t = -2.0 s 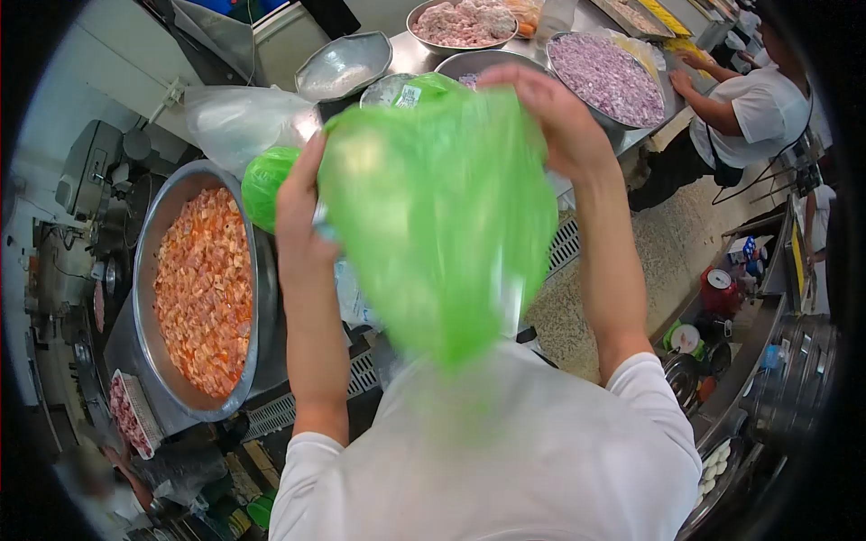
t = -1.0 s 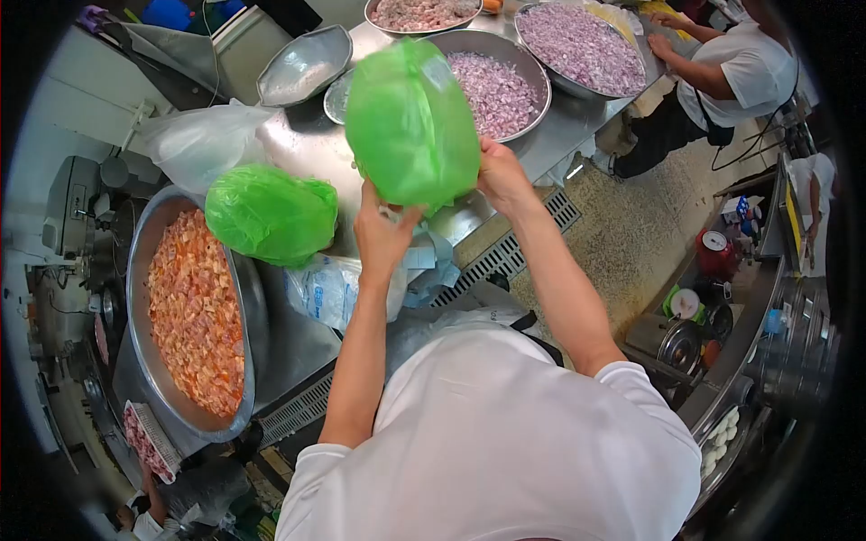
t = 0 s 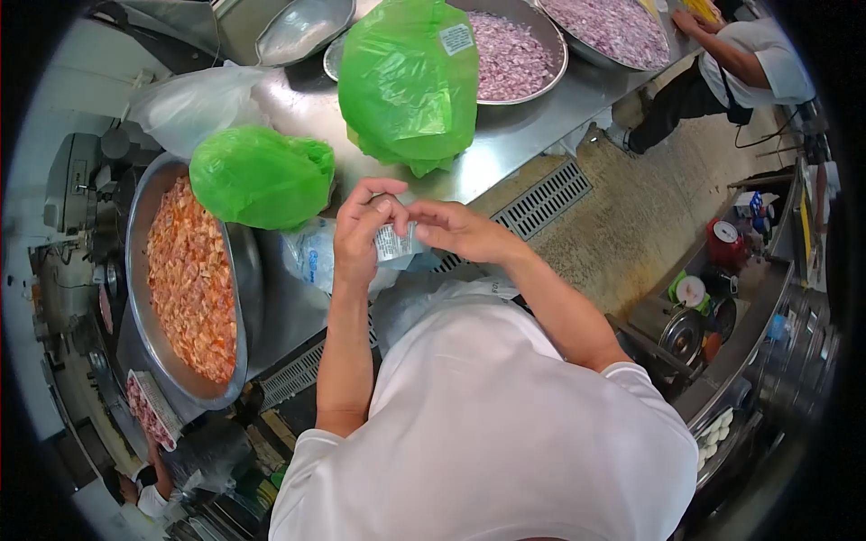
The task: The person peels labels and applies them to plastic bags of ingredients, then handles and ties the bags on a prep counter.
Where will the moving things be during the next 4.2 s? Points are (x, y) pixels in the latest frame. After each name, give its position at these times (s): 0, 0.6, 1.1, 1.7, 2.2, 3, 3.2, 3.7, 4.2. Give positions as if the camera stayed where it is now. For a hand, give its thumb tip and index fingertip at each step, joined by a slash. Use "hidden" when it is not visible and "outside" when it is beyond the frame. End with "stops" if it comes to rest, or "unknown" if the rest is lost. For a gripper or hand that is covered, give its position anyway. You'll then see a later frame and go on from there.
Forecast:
green plastic bag: (261, 177) (261, 177) (261, 177) (261, 177) (261, 177) (274, 230) (362, 225) (468, 289) (484, 290)
light blue label backing strip: (398, 246) (381, 252) (354, 274) (287, 253) (280, 246) (267, 288) (263, 301) (377, 227) (368, 248)
white printed label: hidden (371, 228) (337, 260) (202, 137) (205, 181) (195, 371) (301, 315) (488, 365) (441, 346)
left hand: (388, 203)/(399, 183) (383, 247)/(387, 240) (353, 270)/(358, 262) (238, 224)/(209, 209) (228, 214)/(212, 210) (206, 294)/(204, 260) (245, 258)/(245, 238) (347, 277)/(374, 242) (404, 230)/(439, 196)
right hand: (411, 230)/(404, 228) (397, 244)/(401, 229) (372, 249)/(370, 246) (227, 149)/(223, 144) (247, 194)/(228, 170) (259, 250)/(237, 257) (360, 303)/(329, 278) (512, 232)/(477, 247) (427, 297)/(447, 286)

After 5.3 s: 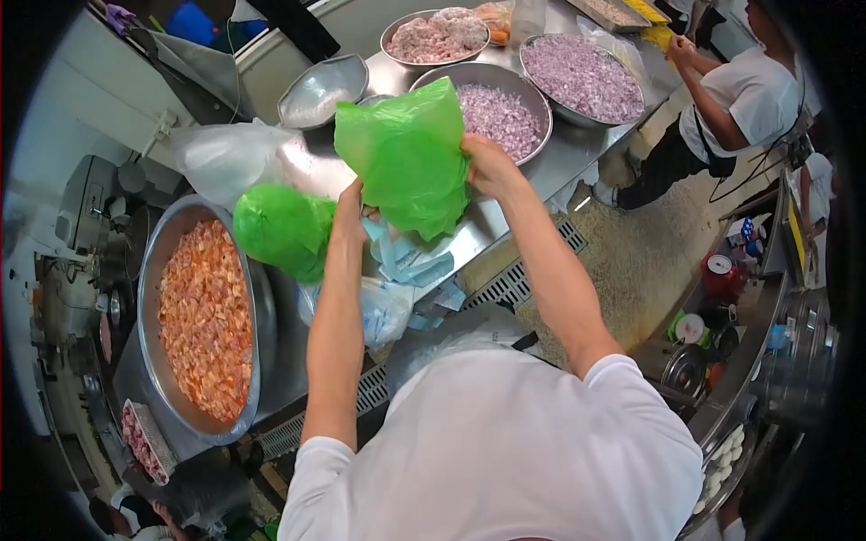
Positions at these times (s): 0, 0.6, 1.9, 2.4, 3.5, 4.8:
green plastic bag: (405, 156) (425, 163) (385, 164) (377, 160) stops
light blue label backing strip: (399, 260) (394, 248) (409, 261) (412, 287) (402, 297) (362, 317)
white printed label: hidden hidden hidden hidden (393, 299) (361, 299)
left hand: (366, 176)/(376, 181) (353, 181)/(349, 170) (379, 206)/(371, 195) (382, 258)/(390, 251) (388, 270)/(400, 257) (357, 310)/(362, 306)
right hand: (452, 140)/(438, 139) (468, 177)/(465, 187) (430, 167)/(427, 148) (455, 233)/(455, 255) (425, 295)/(421, 296) (377, 302)/(375, 296)

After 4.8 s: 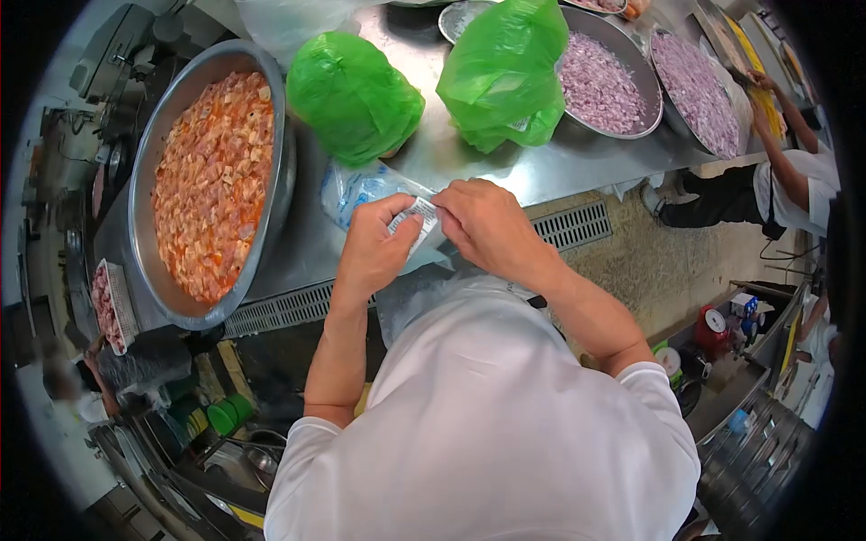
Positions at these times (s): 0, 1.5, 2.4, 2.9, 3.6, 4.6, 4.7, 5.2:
green plastic bag: (352, 97) (352, 97) (419, 46) (525, 207) (514, 65) (519, 54) (521, 49) (519, 63)
light blue label backing strip: (421, 230) (384, 194) (350, 235) (408, 248) (475, 175) (468, 158) (491, 172) (479, 173)
white printed label: (426, 208) (311, 49) (354, 178) hidden hidden hidden hidden hidden
left hand: (417, 219)/(423, 216) (327, 103)/(292, 72) (242, 162)/(254, 103) (312, 138)/(420, 124) (460, 85)/(466, 99) (477, 144)/(434, 81) (500, 121)/(446, 47) (504, 103)/(482, 76)
right hand: (447, 218)/(447, 210) (314, 79)/(305, 32) outside (569, 113)/(548, 117) (525, 50)/(522, 54) (576, 68)/(568, 68) (589, 62)/(576, 61) (559, 120)/(553, 121)

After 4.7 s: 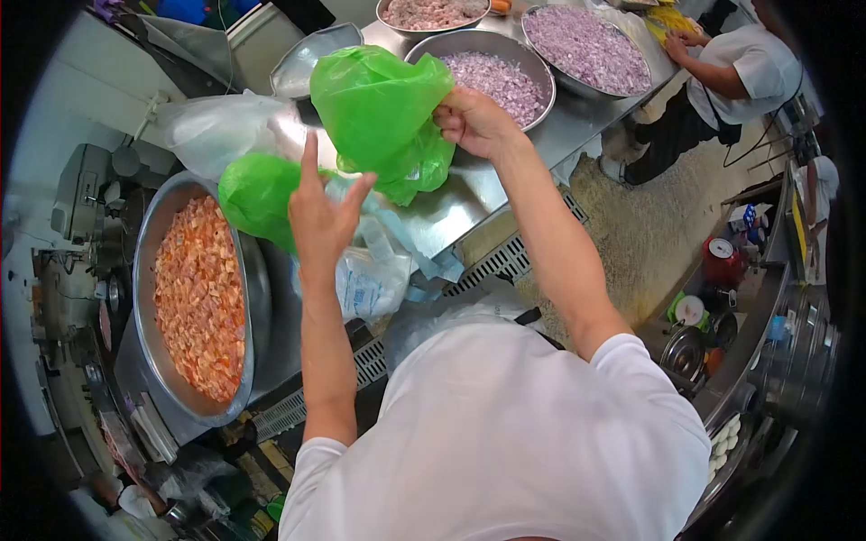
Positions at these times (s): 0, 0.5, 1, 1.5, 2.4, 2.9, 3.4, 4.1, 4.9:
green plastic bag: (261, 197) (261, 197) (261, 197) (261, 197) (261, 197) (261, 197) (261, 197) (261, 197) (203, 190)
light blue label backing strip: (386, 223) (396, 224) (410, 222) (379, 262) (365, 277) (359, 282) (320, 278) (299, 269) (215, 292)
white printed label: hidden hidden hidden hidden (366, 259) (385, 245) (244, 146) (239, 167) (167, 208)
left hand: (374, 180)/(315, 140) (390, 158)/(369, 141) (386, 170)/(356, 144) (363, 263)/(372, 202) (364, 272)/(372, 263) (346, 289)/(353, 278) (276, 276)/(266, 245) (243, 241)/(231, 228) (132, 271)/(133, 253)
right hand: (439, 88)/(428, 93) (452, 147)/(448, 150) (430, 164)/(431, 170) (410, 201)/(380, 228) (380, 269)/(382, 258) (378, 243)/(378, 242) (253, 152)/(246, 144) (259, 222)/(247, 162) (247, 135)/(238, 152)

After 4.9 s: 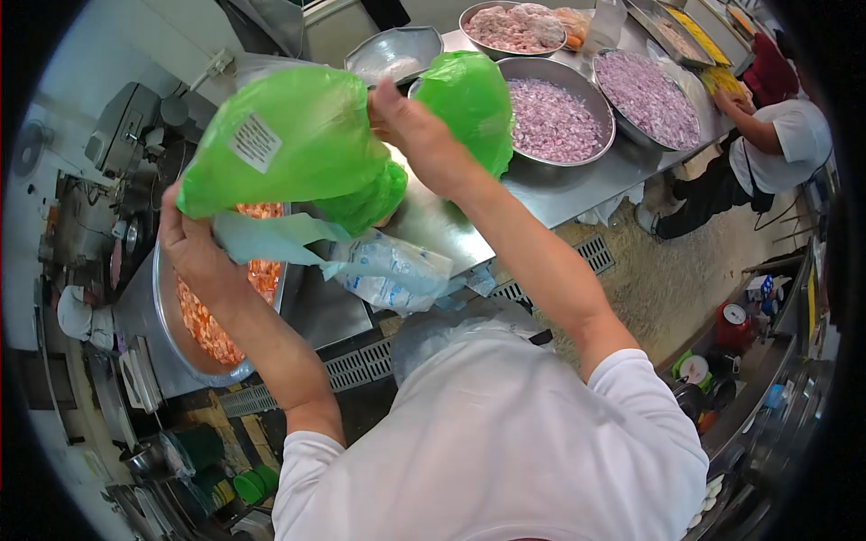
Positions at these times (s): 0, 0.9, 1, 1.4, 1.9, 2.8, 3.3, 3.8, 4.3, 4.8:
green plastic bag: (287, 139) (577, 212) (561, 205) (480, 101) (450, 116) (467, 122) (441, 107) (457, 127) stops
light blue label backing strip: (277, 241) (456, 232) (444, 249) (415, 204) (450, 233) (462, 242) (461, 248) (454, 244) (454, 249) (446, 264)
white printed label: (254, 142) (608, 197) (608, 189) hidden hidden hidden (469, 108) (464, 124) (464, 117) (466, 114)
left hand: (192, 196)/(197, 178) (456, 140)/(499, 146) (448, 176)/(480, 164) (393, 86)/(410, 86) (430, 141)/(438, 148) (444, 173)/(428, 145) (448, 177)/(416, 146) (439, 176)/(415, 138) (444, 179)/(411, 137) (435, 227)/(429, 199)
right hand: (366, 95)/(340, 111) (501, 122)/(496, 137) (519, 107)/(513, 118) (517, 38)/(502, 44) (482, 120)/(481, 117) (487, 199)/(488, 169) (481, 127)/(475, 120) (494, 161)/(492, 154) (500, 180)/(499, 164) (467, 237)/(463, 240)

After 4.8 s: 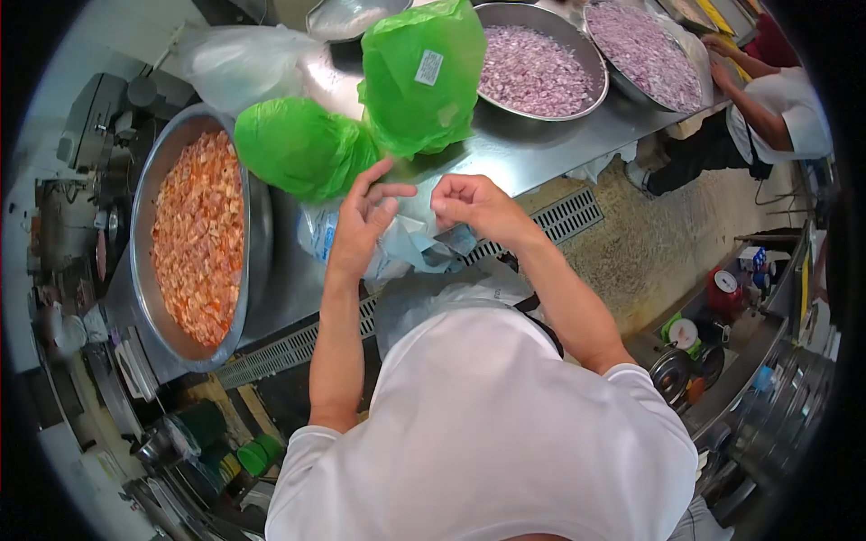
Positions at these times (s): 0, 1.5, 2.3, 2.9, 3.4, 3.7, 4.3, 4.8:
green plastic bag: (303, 147) (303, 147) (303, 147) (303, 147) (264, 142) (169, 118) (423, 327) (437, 28)
light blue label backing strip: (411, 237) (382, 244) (331, 218) (334, 213) (302, 214) (250, 214) (351, 195) (419, 165)
white printed label: hidden (381, 218) (271, 109) (217, 100) (165, 95) (133, 94) (415, 425) hidden
left hand: (395, 197)/(390, 164) (388, 225)/(394, 222) (295, 214)/(276, 191) (274, 194)/(253, 177) (184, 158)/(182, 147) (77, 199)/(79, 187) (319, 175)/(351, 146) (338, 50)/(353, 56)
right hand: (434, 206)/(431, 207) (404, 224)/(404, 219) (290, 125)/(280, 111) (275, 172)/(265, 106) (295, 76)/(308, 37) (294, 61)/(302, 61) (365, 249)/(355, 267) outside

